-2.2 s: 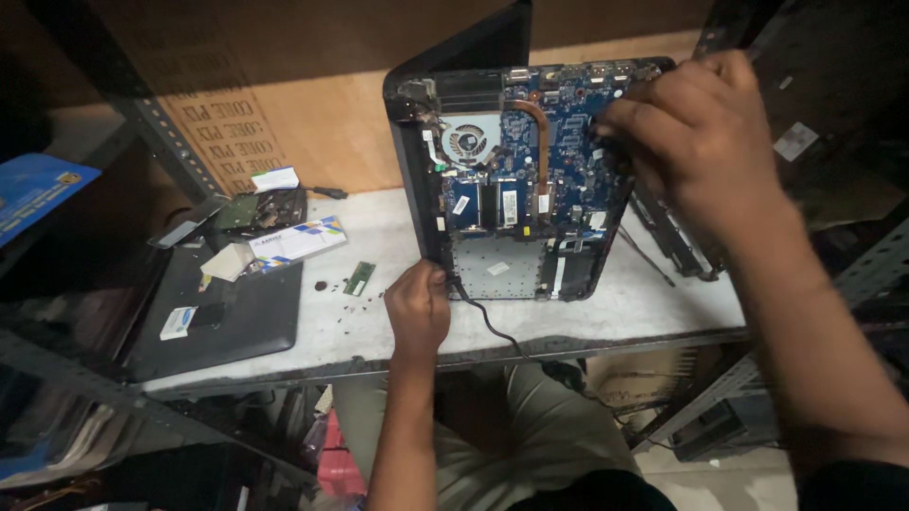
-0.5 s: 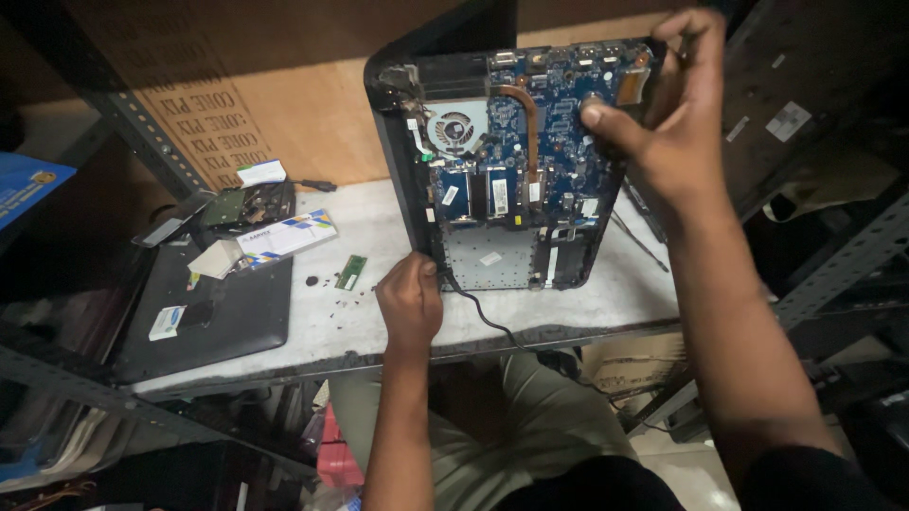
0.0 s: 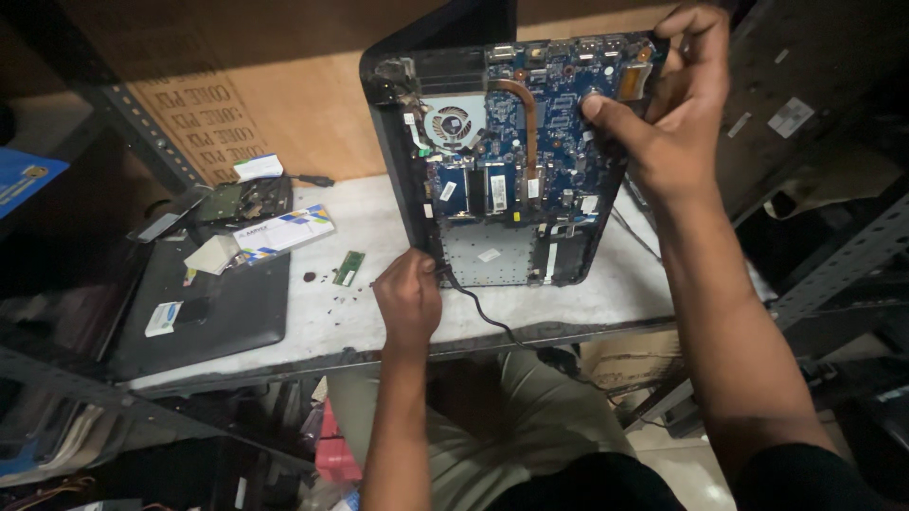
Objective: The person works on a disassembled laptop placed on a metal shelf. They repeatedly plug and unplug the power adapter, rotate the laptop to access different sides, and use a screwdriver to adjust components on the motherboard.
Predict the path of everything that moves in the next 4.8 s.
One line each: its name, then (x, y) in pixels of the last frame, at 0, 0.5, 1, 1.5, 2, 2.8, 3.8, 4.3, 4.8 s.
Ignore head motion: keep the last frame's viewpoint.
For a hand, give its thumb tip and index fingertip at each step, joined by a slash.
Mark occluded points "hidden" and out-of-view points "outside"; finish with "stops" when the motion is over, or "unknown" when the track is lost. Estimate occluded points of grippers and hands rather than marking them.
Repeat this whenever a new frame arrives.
black power adapter plug with cable: (447, 274) (443, 286) (443, 100) (398, 30) (386, 33) (401, 31) stops
left hand: (424, 253)/(427, 269) (417, 255)/(421, 267) (399, 245)/(390, 240) (410, 240)/(406, 227) stops
right hand: (586, 100)/(663, 27) (447, 305)/(445, 273) (486, 145)/(432, 111) (443, 49)/(399, 18) (425, 47)/(384, 15) (410, 53)/(388, 12) (424, 72)/(375, 14) (423, 74)/(389, 33) (422, 76)/(390, 50)

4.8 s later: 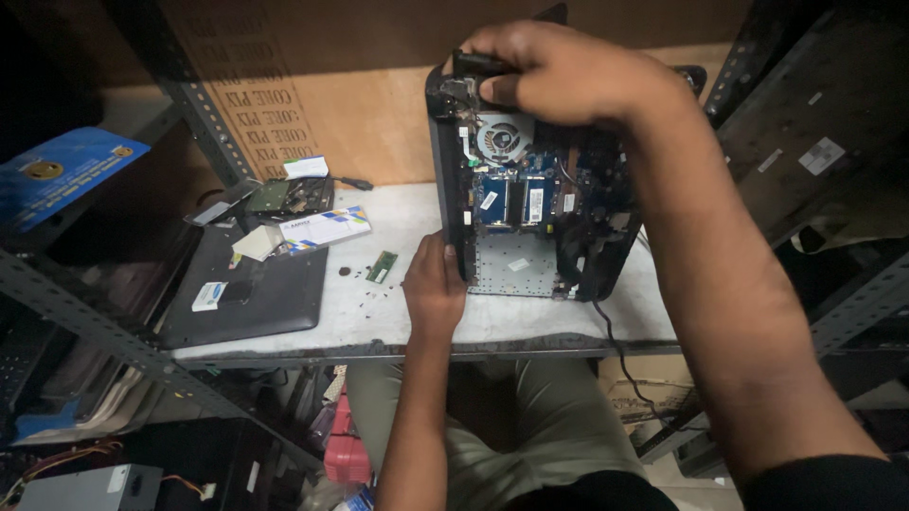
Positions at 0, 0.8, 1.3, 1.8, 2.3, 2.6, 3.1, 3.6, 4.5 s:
black power adapter plug with cable: (473, 61) (472, 63) (472, 64) (471, 63) (493, 52) (487, 59) (467, 58) (460, 55) (458, 53)
left hand: (446, 245)/(452, 232) (446, 244)/(452, 234) (447, 247)/(452, 234) (446, 246)/(451, 231) (456, 242)/(459, 231) (475, 238)/(474, 229) (464, 237)/(470, 242) (458, 236)/(469, 236) (459, 244)/(464, 244)
right hand: (486, 97)/(459, 72) (483, 97)/(461, 79) (487, 97)/(465, 82) (486, 97)/(461, 85) (545, 51)/(540, 10) (723, 169)/(723, 170) (659, 239)/(657, 240) (637, 251)/(640, 271) (629, 257)/(630, 282)

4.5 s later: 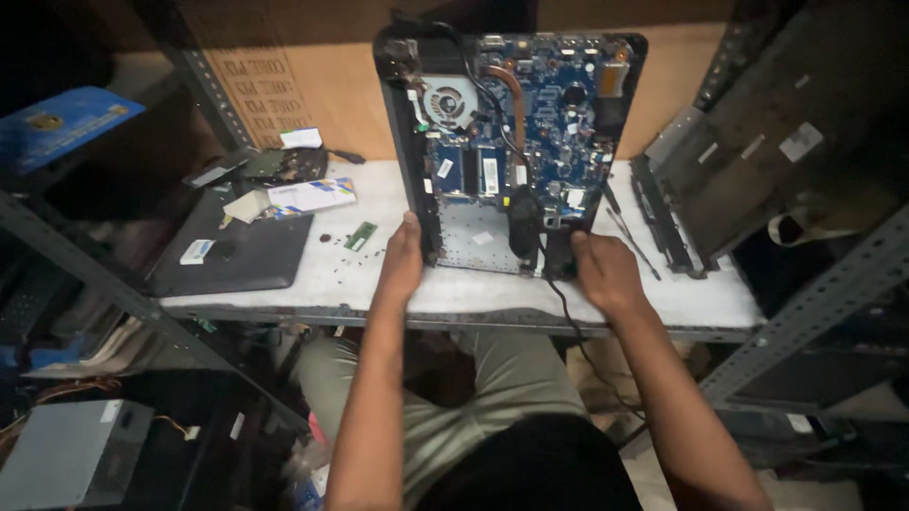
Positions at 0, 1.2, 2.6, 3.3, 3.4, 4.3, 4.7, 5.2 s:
black laptop with exposed blue motherboard: (504, 159) (506, 158) (506, 159) (505, 159) (505, 159) (509, 177) (510, 187) (495, 312)
black power adapter plug with cable: (411, 24) (412, 26) (411, 25) (411, 24) (412, 24) (413, 74) (416, 130) (355, 411)
left hand: (410, 214)/(426, 218) (417, 216)/(430, 216) (421, 217)/(432, 222) (421, 218)/(429, 217) (420, 218)/(429, 215) (416, 224)/(413, 220) (415, 225)/(408, 227) (418, 240)/(413, 210)
right hand: (578, 235)/(584, 263) (575, 233)/(583, 263) (575, 231)/(584, 266) (575, 231)/(582, 267) (575, 231)/(583, 267) (563, 251)/(570, 226) (574, 251)/(581, 227) (603, 240)/(580, 241)

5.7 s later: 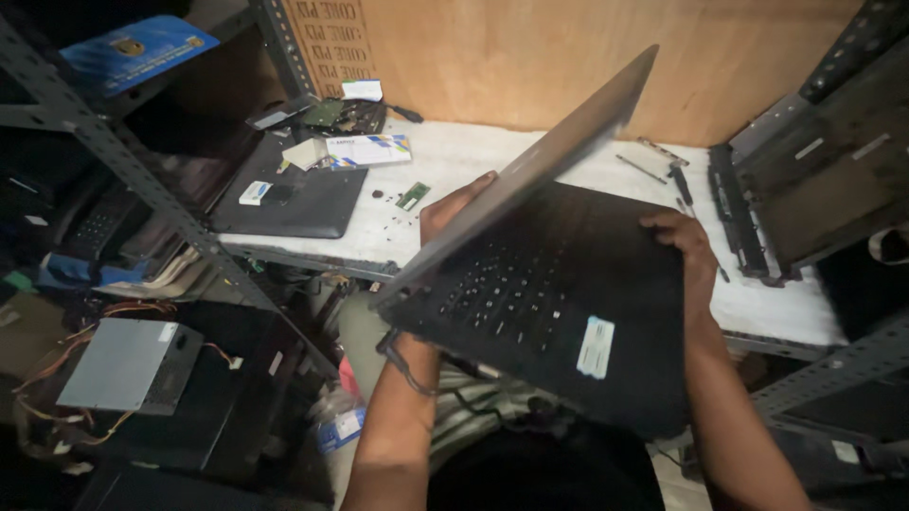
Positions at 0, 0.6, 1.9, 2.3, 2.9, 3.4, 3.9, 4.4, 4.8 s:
black laptop with exposed blue motherboard: (547, 284) (538, 241) (588, 223) (585, 222) (587, 180) (595, 137) (596, 138) (596, 138) (586, 141)
black power adapter plug with cable: (391, 349) (387, 282) (508, 242) (498, 241) (472, 177) outside outside outside outside
left hand: (492, 200)/(492, 171) (476, 203)/(482, 188) (473, 221)/(479, 190) (478, 216)/(483, 203) (479, 204)/(465, 216) (484, 201)/(476, 179) (485, 195)/(484, 187) (482, 193)/(484, 185) (477, 192)/(477, 181)
right hand: (653, 241)/(664, 240) (641, 240)/(670, 228) (642, 232)/(640, 214) (641, 237)/(643, 215) (654, 238)/(687, 196) (642, 224)/(671, 193) (644, 223)/(691, 184) (575, 25)/outside outside

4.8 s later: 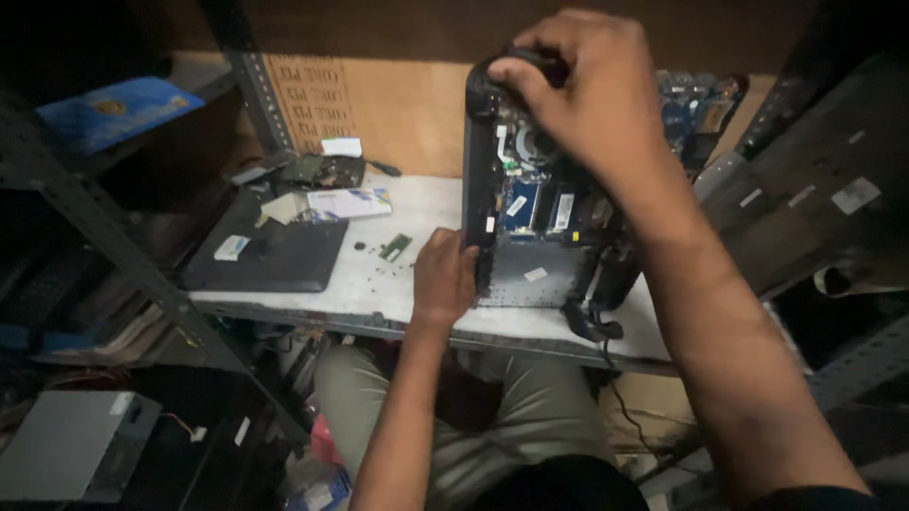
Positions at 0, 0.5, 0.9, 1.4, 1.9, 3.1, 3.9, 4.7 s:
black laptop with exposed blue motherboard: (575, 196) (576, 196) (579, 190) (581, 191) (591, 189) (596, 187) (587, 186) (594, 183)
black power adapter plug with cable: (523, 61) (553, 16) (747, 155) (684, 229) (683, 227) (681, 229) hidden (680, 224)
left hand: (474, 245)/(473, 234) (476, 244)/(476, 236) (475, 241)/(474, 232) (468, 237)/(457, 219) (496, 207)/(479, 196) (505, 168)/(511, 160) (504, 164)/(504, 147) (507, 169)/(508, 164)
right hand: (503, 68)/(523, 50) (548, 18)/(550, 18) (776, 138)/(751, 147) (683, 230)/(681, 231) (676, 230)/(673, 234) (675, 231)/(671, 234) (657, 228)/(667, 225) (675, 228)/(674, 228)

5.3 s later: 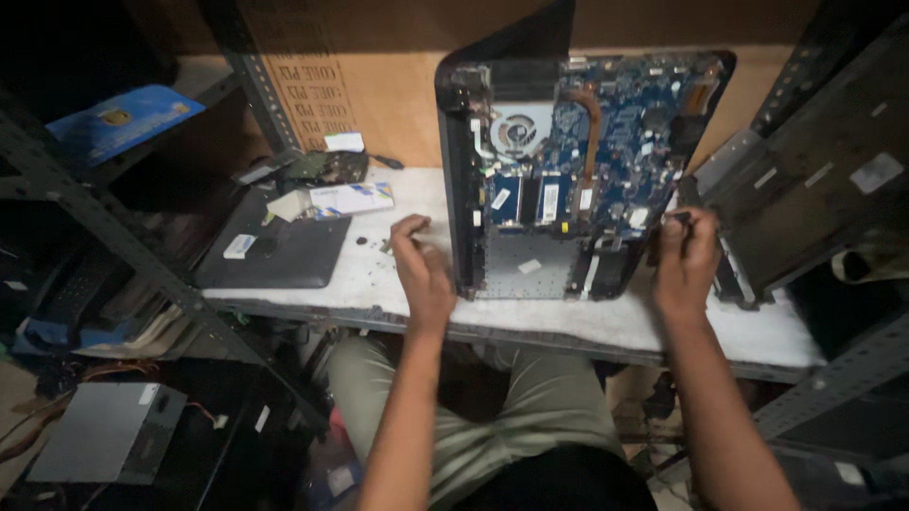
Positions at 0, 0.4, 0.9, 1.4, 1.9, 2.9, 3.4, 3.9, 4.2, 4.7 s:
black power adapter plug with cable: (680, 216) (684, 219) (683, 219) (684, 219) (687, 219) (687, 220) (686, 220) (673, 263) (664, 260) (664, 256)
left hand: (435, 238)/(424, 220) (453, 238)/(449, 221) (444, 241)/(445, 219) (447, 242)/(455, 227) (448, 243)/(456, 228) (449, 244)/(455, 233) (449, 245)/(453, 233) (451, 244)/(454, 229) (451, 246)/(436, 209) (518, 198)/(477, 144)
right hand: (673, 220)/(675, 223) (674, 221)/(676, 222) (670, 221)/(671, 226) (672, 221)/(675, 223) (675, 221)/(678, 224) (675, 222)/(678, 224) (674, 224)/(677, 225) (637, 245)/(663, 252) (644, 242)/(656, 252) (650, 242)/(657, 250)

